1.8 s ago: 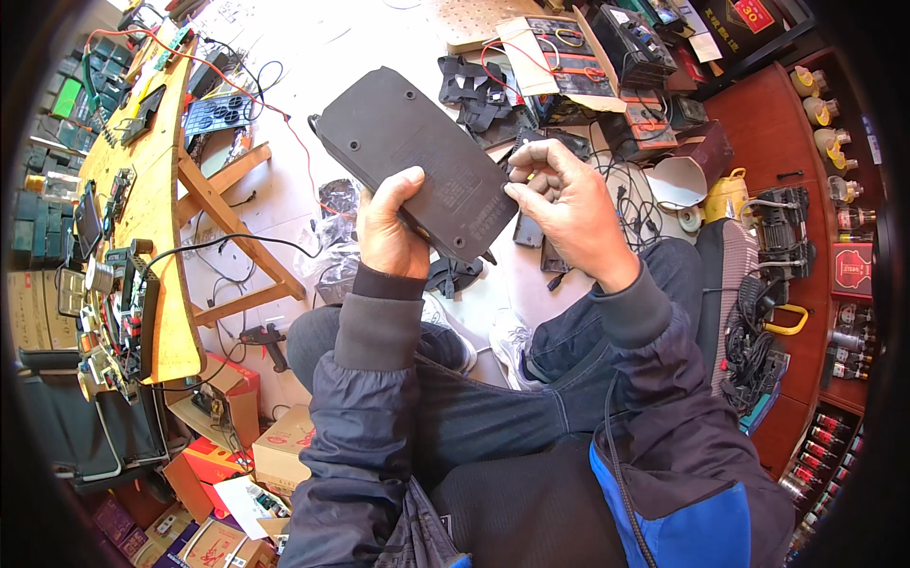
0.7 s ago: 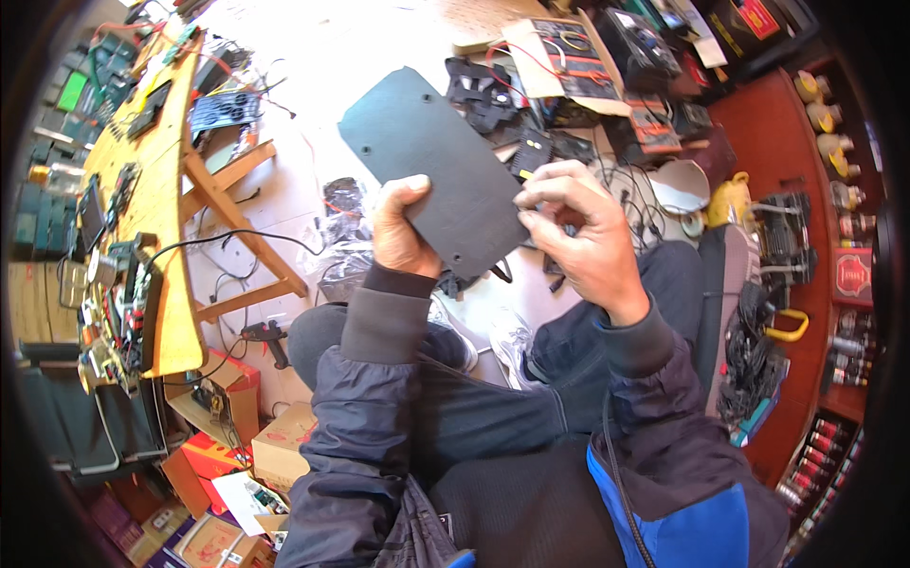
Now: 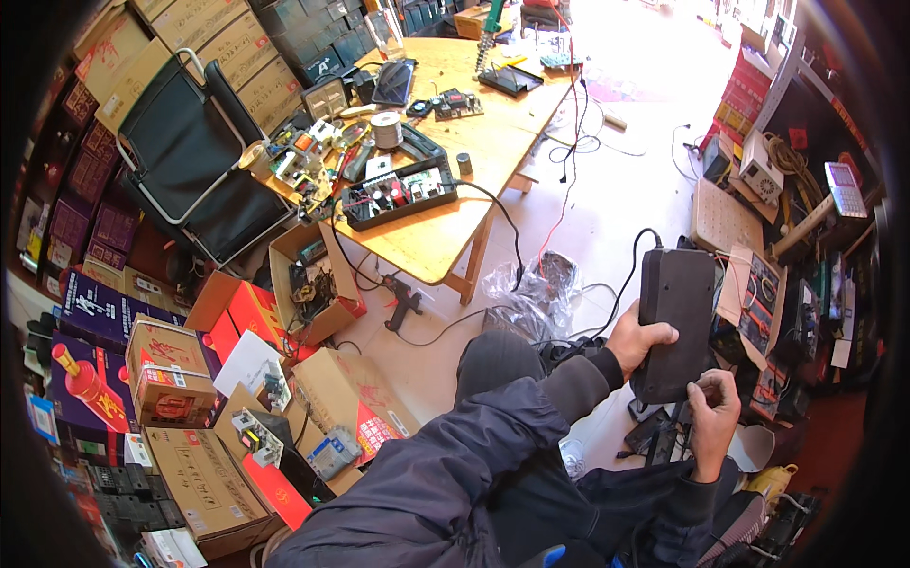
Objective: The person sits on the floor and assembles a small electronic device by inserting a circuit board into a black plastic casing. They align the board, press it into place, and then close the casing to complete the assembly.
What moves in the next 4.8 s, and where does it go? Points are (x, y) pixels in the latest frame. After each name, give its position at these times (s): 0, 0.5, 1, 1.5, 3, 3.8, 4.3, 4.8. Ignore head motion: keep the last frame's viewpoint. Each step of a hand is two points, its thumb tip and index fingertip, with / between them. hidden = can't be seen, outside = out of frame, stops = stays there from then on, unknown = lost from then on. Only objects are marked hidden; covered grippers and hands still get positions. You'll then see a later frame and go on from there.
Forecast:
black plastic charger casing with cables: (675, 324) (669, 324) (645, 316) (606, 300) (620, 235) (620, 243) (608, 241) (611, 289)
left hand: (671, 332)/(669, 306) (664, 331)/(662, 310) (639, 324)/(642, 299) (601, 301)/(604, 292) (616, 266)/(603, 248) (617, 276)/(604, 255) (607, 254)/(593, 243) (610, 289)/(614, 273)
right hand: (692, 389)/(700, 391) (690, 389)/(696, 391) (676, 384)/(683, 380) (672, 343)/(685, 325) (480, 60)/(483, 53) (454, 79)/(457, 74) (476, 41)/(476, 33) (641, 270)/(642, 262)

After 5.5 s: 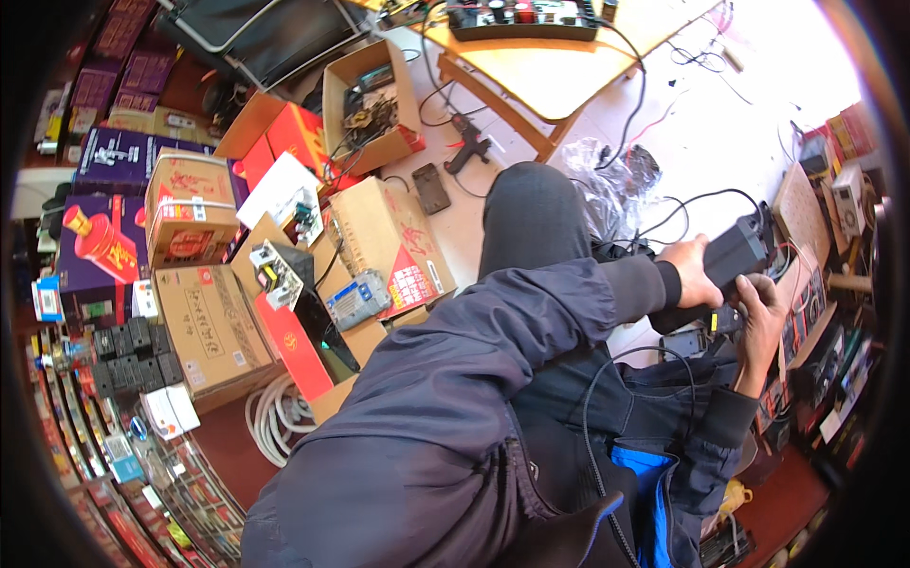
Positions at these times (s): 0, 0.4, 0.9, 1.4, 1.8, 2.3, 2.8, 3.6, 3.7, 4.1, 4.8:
black plastic charger casing with cables: (722, 267) (742, 254) (628, 299) (618, 378) (635, 411) (627, 372) (625, 372) (642, 371) (633, 362) (559, 346) (572, 344)
left hand: (714, 301)/(701, 253) (727, 296)/(710, 251) (615, 332)/(614, 293) (606, 392)/(618, 355) (635, 425)/(648, 392) (625, 380)/(631, 354) (632, 378)/(639, 353) (643, 379)/(648, 363) (636, 370)/(642, 356) (550, 358)/(561, 324) (561, 353)/(570, 337)
right hand: (744, 277)/(743, 284) (761, 262)/(757, 267) (629, 309)/(639, 316) (620, 405)/(627, 406) (653, 436)/(660, 433) (648, 408)/(652, 404) (639, 420)/(646, 420) (647, 430)/(658, 420) (640, 430)/(650, 426) (573, 416)/(583, 421) (581, 404)/(592, 408)

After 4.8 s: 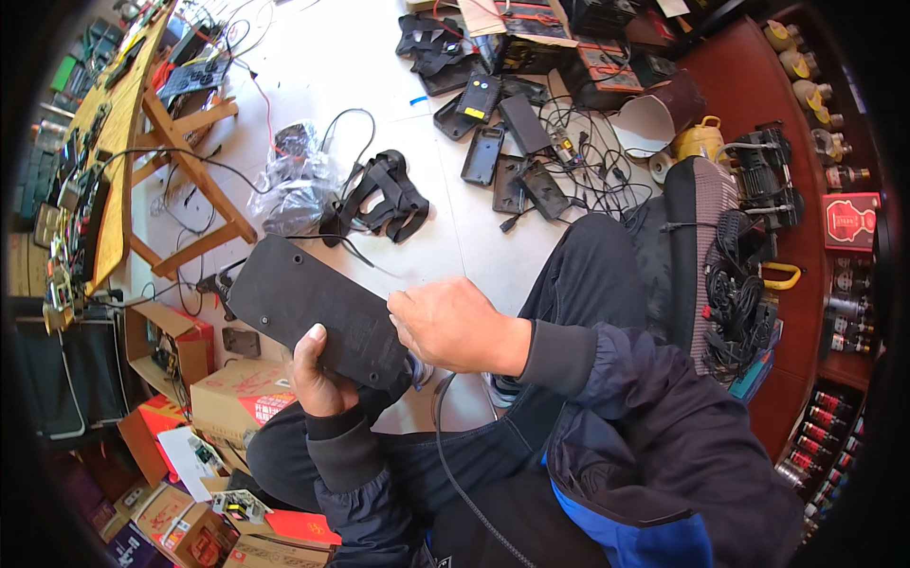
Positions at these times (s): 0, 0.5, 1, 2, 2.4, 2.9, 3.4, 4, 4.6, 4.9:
black plastic charger casing with cables: (318, 310) (408, 261) (472, 249) (526, 131) (448, 155) (354, 284) (364, 280) (422, 224) (406, 253) (198, 418)
left hand: (311, 328)/(319, 308) (384, 281)/(407, 241) (466, 277)/(472, 239) (524, 178)/(459, 142) (434, 212)/(396, 159) (344, 301)/(341, 251) (354, 293)/(351, 246) (409, 249)/(394, 201) (377, 277)/(374, 235) (182, 458)/(182, 410)
right hand: (399, 324)/(408, 313) (465, 310)/(456, 241) (519, 306)/(507, 237) (592, 98)/(564, 112) (519, 107)/(500, 122) (351, 283)/(365, 259) (365, 276)/(373, 257) (448, 197)/(446, 198) (452, 191)/(433, 183) (437, 175)/(449, 157)

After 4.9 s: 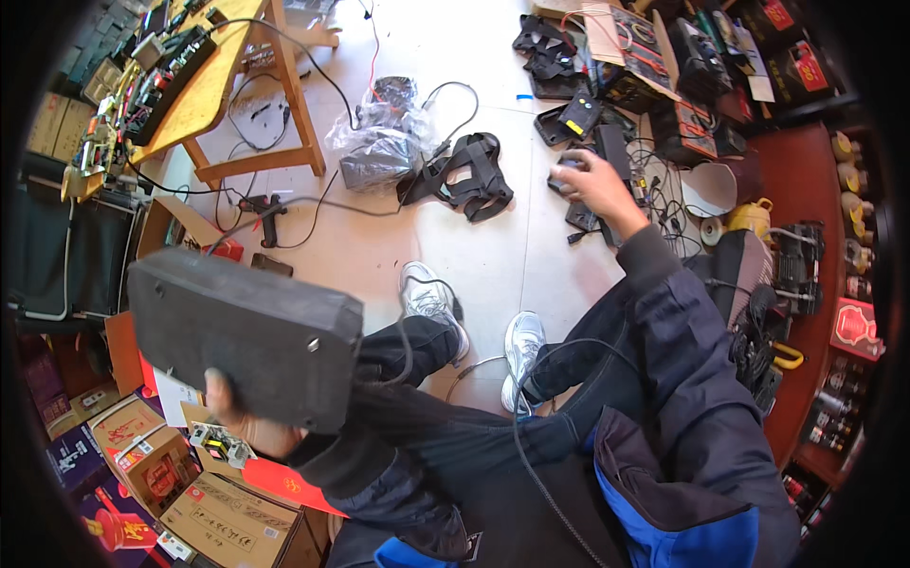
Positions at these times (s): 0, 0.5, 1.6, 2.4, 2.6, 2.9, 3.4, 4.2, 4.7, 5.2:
black plastic charger casing with cables: (245, 338) (241, 371) (270, 273) (512, 145) (456, 205) (270, 290) hidden hidden hidden hidden
black strap harness: (464, 176) (454, 178) (642, 124) hidden hidden hidden hidden hidden hidden hidden
left hand: (206, 383)/(226, 324) (199, 414)/(199, 370) (217, 302)/(223, 242) (475, 168)/(456, 149) (420, 233)/(429, 184) (229, 349)/(292, 237) unknown
right hand: (553, 170)/(560, 159) (484, 205)/(492, 190) (692, 144)/(694, 135) (585, 139)/(573, 139) (508, 202)/(499, 175) (211, 364)/(290, 223) unknown

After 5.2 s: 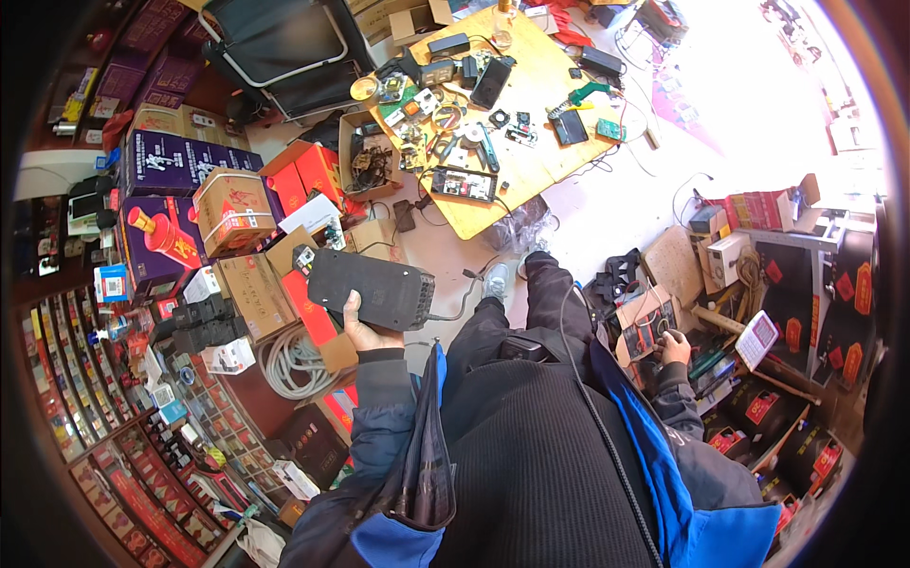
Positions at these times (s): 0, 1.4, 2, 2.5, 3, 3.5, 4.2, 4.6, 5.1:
black plastic charger casing with cables: (370, 290) (424, 271) (425, 291) (473, 306) (455, 315) (380, 348) (376, 377) (380, 398) (392, 424)
left hand: (354, 293)/(361, 274) (410, 271)/(425, 254) (410, 292)/(413, 275) (470, 306)/(462, 285) (447, 319)/(442, 299) (369, 356)/(377, 332) (363, 382)/(372, 362) (364, 402)/(377, 379) (380, 432)/(393, 406)
right hand: (666, 332)/(666, 329) (678, 295)/(676, 292) (658, 349)/(656, 346) (664, 351)/(663, 348) (670, 347)/(669, 344) (631, 362)/(631, 357) (612, 416)/(613, 411) (584, 442)/(585, 439) (544, 480)/(545, 476)

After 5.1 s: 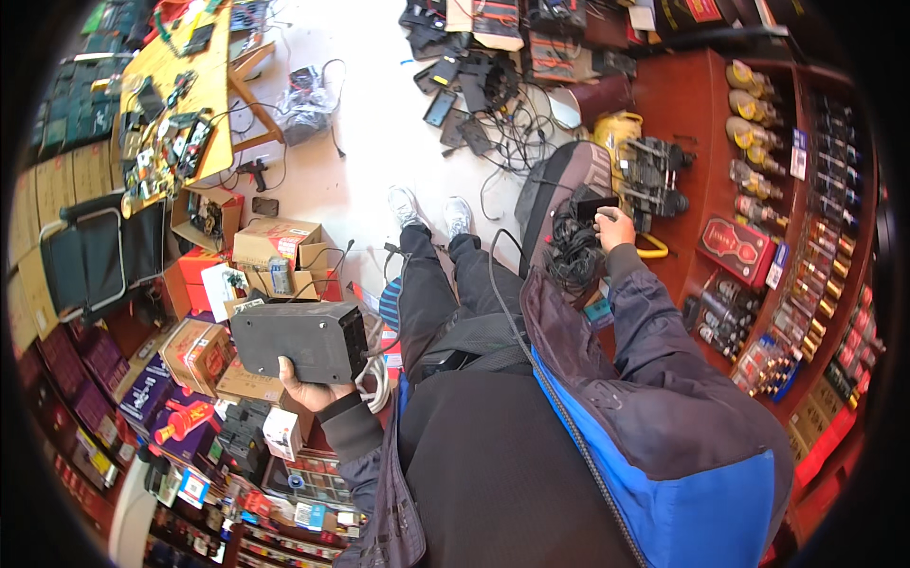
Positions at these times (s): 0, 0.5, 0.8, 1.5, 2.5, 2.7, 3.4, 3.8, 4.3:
black plastic charger casing with cables: (299, 341) (288, 287) (276, 246) (247, 127) hidden hidden hidden hidden hidden
left hand: (280, 359)/(287, 325) (259, 300)/(274, 268) (245, 258)/(263, 228) (211, 143)/(243, 111) unknown
right hand: (597, 213)/(596, 209) (609, 290)/(619, 285) (595, 302)/(609, 301) (604, 205)/(620, 196) outside outside unknown

